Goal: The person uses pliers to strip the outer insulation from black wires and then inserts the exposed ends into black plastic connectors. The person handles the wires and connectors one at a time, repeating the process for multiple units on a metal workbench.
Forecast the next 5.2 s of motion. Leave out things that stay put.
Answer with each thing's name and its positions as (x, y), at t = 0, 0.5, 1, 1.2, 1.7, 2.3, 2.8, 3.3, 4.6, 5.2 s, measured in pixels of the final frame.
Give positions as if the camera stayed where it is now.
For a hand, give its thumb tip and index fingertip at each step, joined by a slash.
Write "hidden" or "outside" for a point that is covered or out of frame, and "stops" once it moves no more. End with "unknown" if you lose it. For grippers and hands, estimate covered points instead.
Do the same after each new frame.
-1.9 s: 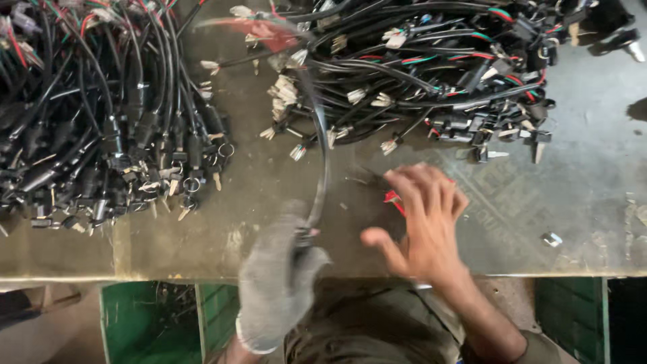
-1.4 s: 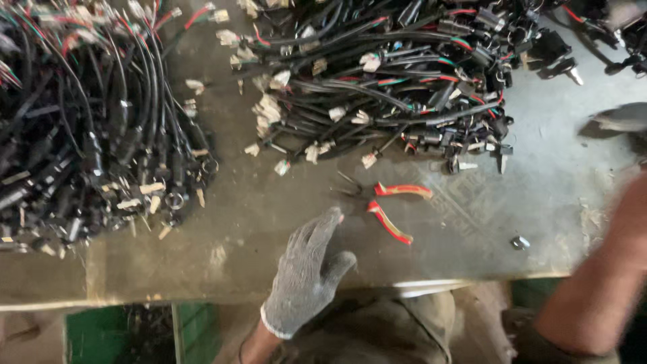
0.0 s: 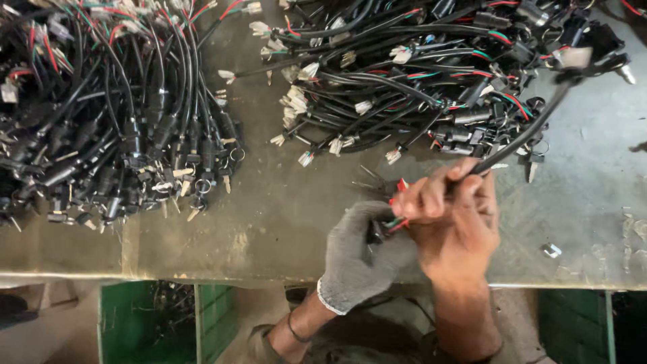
red-handled pliers: (396, 190) (396, 190) (396, 190) (396, 190) (396, 190) (396, 190) (396, 190) (396, 190) (408, 196) (414, 227)
black cable with key switch: (465, 177) (378, 269) (443, 298) (387, 275) (514, 316) (321, 225) (323, 212) (370, 184) (405, 178) (437, 211)
left hand: (396, 243)/(383, 214) (335, 227)/(350, 208) (433, 288)/(427, 269) (392, 278)/(401, 280) (457, 316)/(459, 294) (387, 230)/(383, 207) (398, 244)/(388, 221) (403, 235)/(396, 205) (364, 230)/(373, 214) (372, 246)/(386, 211)
right hand: (475, 193)/(456, 193) (370, 277)/(375, 269) (553, 310)/(543, 285) outside/(620, 259) outside/(628, 329) (405, 236)/(392, 219) (418, 241)/(406, 211) (408, 235)/(394, 227) (402, 211)/(429, 188) (417, 229)/(407, 205)

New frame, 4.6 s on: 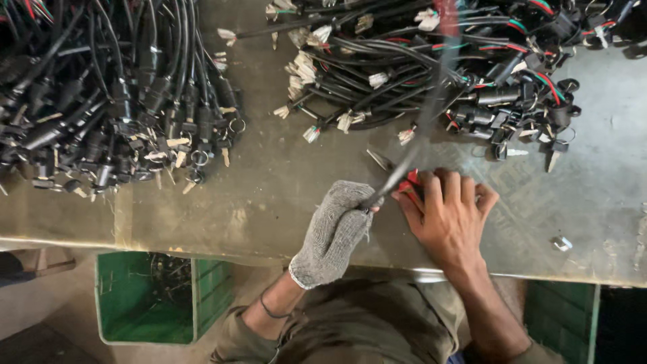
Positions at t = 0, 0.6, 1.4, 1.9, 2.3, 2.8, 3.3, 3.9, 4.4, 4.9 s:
red-handled pliers: (407, 182) (410, 217) (402, 231) (400, 238) (407, 241) (435, 166) stops
black cable with key switch: (406, 164) (438, 201) (428, 183) (427, 184) (446, 226) (385, 165) hidden hidden hidden hidden
black cable with key switch: hidden hidden hidden hidden hidden hidden hidden (429, 119) (300, 149) (391, 228)
black cable with key switch: hidden hidden hidden hidden hidden hidden hidden (446, 108) (426, 118) (426, 118)
left hand: (359, 216)/(370, 199) (367, 235)/(384, 198) (388, 247)/(371, 195) (375, 239)/(374, 197) (384, 269)/(399, 214) (358, 232)/(335, 185) (386, 237)/(371, 185) (402, 220)/(389, 161) (324, 204)/(333, 179) (364, 236)/(369, 208)
right hand: (399, 197)/(429, 174) (414, 217)/(406, 191) (391, 234)/(398, 212) (387, 243)/(402, 224) (385, 239)/(396, 223) (390, 222)/(422, 178) (624, 159)/(644, 150) (405, 190)/(434, 174) (369, 212)/(384, 174) (407, 235)/(407, 228)

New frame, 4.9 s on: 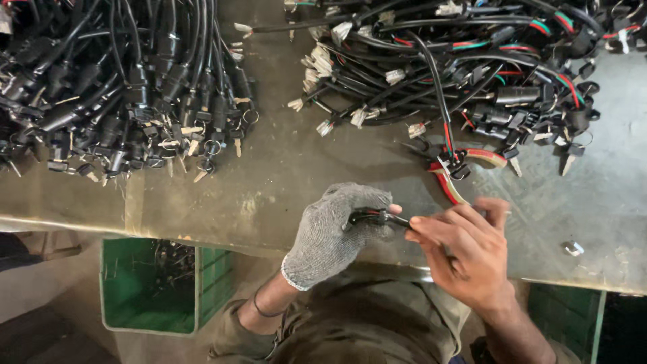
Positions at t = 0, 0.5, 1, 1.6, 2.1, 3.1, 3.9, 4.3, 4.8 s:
black cable with key switch: (402, 221) (414, 229) (436, 273) (346, 175) (319, 220) (324, 205) (325, 195) (337, 207) (326, 147)
black cable with key switch: (445, 116) (445, 116) (445, 116) (445, 116) (445, 116) (445, 116) (445, 116) (445, 116) (473, 97)
left hand: (375, 229)/(382, 201) (382, 242)/(390, 212) (398, 302)/(402, 270) (330, 188)/(355, 168) (337, 232)/(329, 211) (382, 229)/(371, 186) (380, 236)/(388, 211) (373, 241)/(379, 233) (340, 196)/(349, 180)
right hand: (418, 230)/(419, 222) (434, 235)/(429, 229) (446, 303)/(472, 242) (375, 230)/(372, 196) (396, 224)/(394, 200) (387, 231)/(386, 208) (387, 224)/(379, 212) (376, 245)/(363, 233) (412, 192)/(442, 156)

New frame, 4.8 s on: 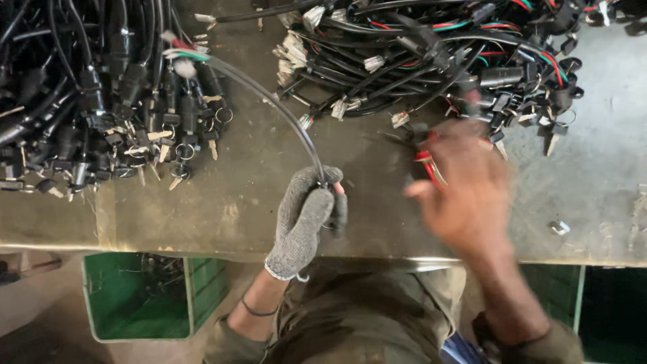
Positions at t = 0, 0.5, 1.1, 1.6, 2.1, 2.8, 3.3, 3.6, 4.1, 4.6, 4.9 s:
red-handled pliers: (430, 159) (447, 139) (412, 204) (398, 223) (390, 222) (395, 228) (403, 237) (388, 226) (394, 227) (406, 193) (406, 193)
black cable with key switch: (308, 145) (394, 157) (411, 158) (416, 174) (388, 165) (411, 161) (417, 189) (394, 167) (411, 183) hidden hidden
black cable with key switch: (460, 83) (470, 81) (464, 95) (464, 95) (464, 95) (464, 95) (464, 95) (464, 95) (464, 95) (466, 95) (471, 138)
left hand: (327, 196)/(336, 177) (373, 248)/(377, 207) (385, 246)/(377, 194) (380, 266)/(372, 200) (377, 239)/(351, 190) (361, 232)/(362, 192) (382, 273)/(383, 214) (365, 237)/(351, 186) (359, 263)/(361, 216) (365, 200)/(350, 151) (427, 216)/(424, 180)
right hand: (401, 185)/(430, 145) (434, 157)/(467, 142) (420, 212)/(411, 168) (388, 236)/(383, 218) (390, 234)/(390, 205) (387, 229)/(399, 217) (382, 239)/(388, 216) (385, 228)/(393, 214) (381, 221)/(382, 196) (461, 91)/(474, 91) (466, 160)/(457, 158)

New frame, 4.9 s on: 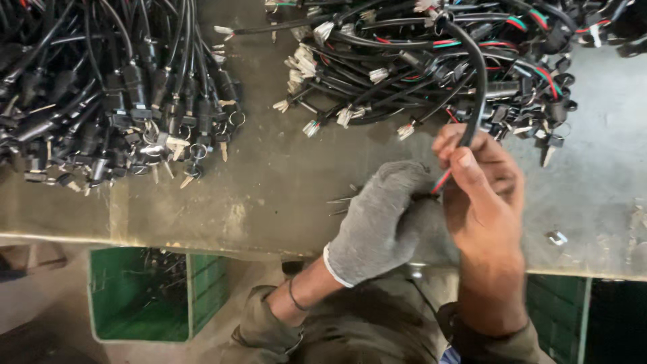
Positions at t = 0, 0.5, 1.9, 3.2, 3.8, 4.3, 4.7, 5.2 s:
red-handled pliers: (402, 188) (402, 188) (402, 188) (402, 188) (402, 188) (393, 196) (454, 182) (411, 210)
black cable with key switch: (465, 144) (380, 245) (371, 150) (347, 169) (333, 243) (344, 147) (406, 169) (410, 185)
left hand: (424, 217)/(421, 182) (373, 202)/(385, 181) (363, 208)/(377, 195) (387, 217)/(388, 190) (384, 271)/(395, 255) (360, 200)/(367, 175) (372, 229)/(383, 211) (354, 222)/(368, 190)
right hand: (459, 164)/(452, 162) (407, 280)/(404, 259) (405, 204)/(409, 169) (398, 219)/(386, 210) (393, 264)/(377, 249) (375, 229)/(399, 177) (436, 195)/(430, 174) (406, 213)/(394, 178)

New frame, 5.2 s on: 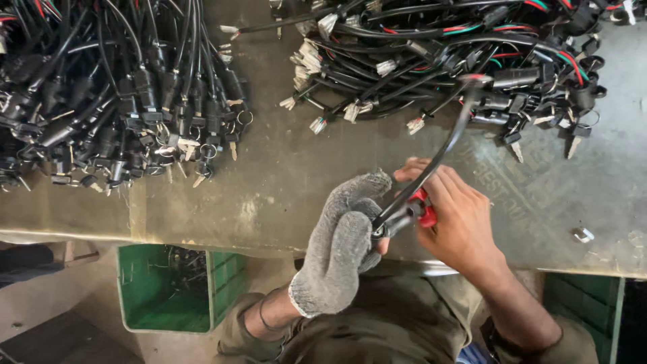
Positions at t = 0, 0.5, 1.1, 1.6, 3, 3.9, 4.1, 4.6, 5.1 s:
red-handled pliers: (419, 209) (418, 216) (415, 222) (408, 219) (427, 168) stops
black cable with key switch: (420, 182) (432, 193) (420, 172) (429, 169) (257, 89) stops
black cable with key switch: hidden hidden hidden hidden hidden (416, 120) (440, 190) (380, 220) (528, 275)
black cable with key switch: hidden hidden hidden hidden hidden (431, 96) (422, 116) stops
left hand: (361, 221)/(377, 188) (393, 234)/(393, 184) (382, 231)/(375, 195) (386, 241)/(378, 188) (404, 213)/(404, 163) (378, 208)/(376, 176) (402, 225)/(398, 182) (351, 210)/(365, 189) (482, 297)/(470, 249)
right hand: (418, 210)/(405, 174) (395, 216)/(410, 199) (413, 226)/(426, 213) (396, 219)/(418, 211) outside (442, 179)/(417, 150) (421, 219)/(406, 187) (389, 243)/(386, 222) (624, 256)/(639, 207)

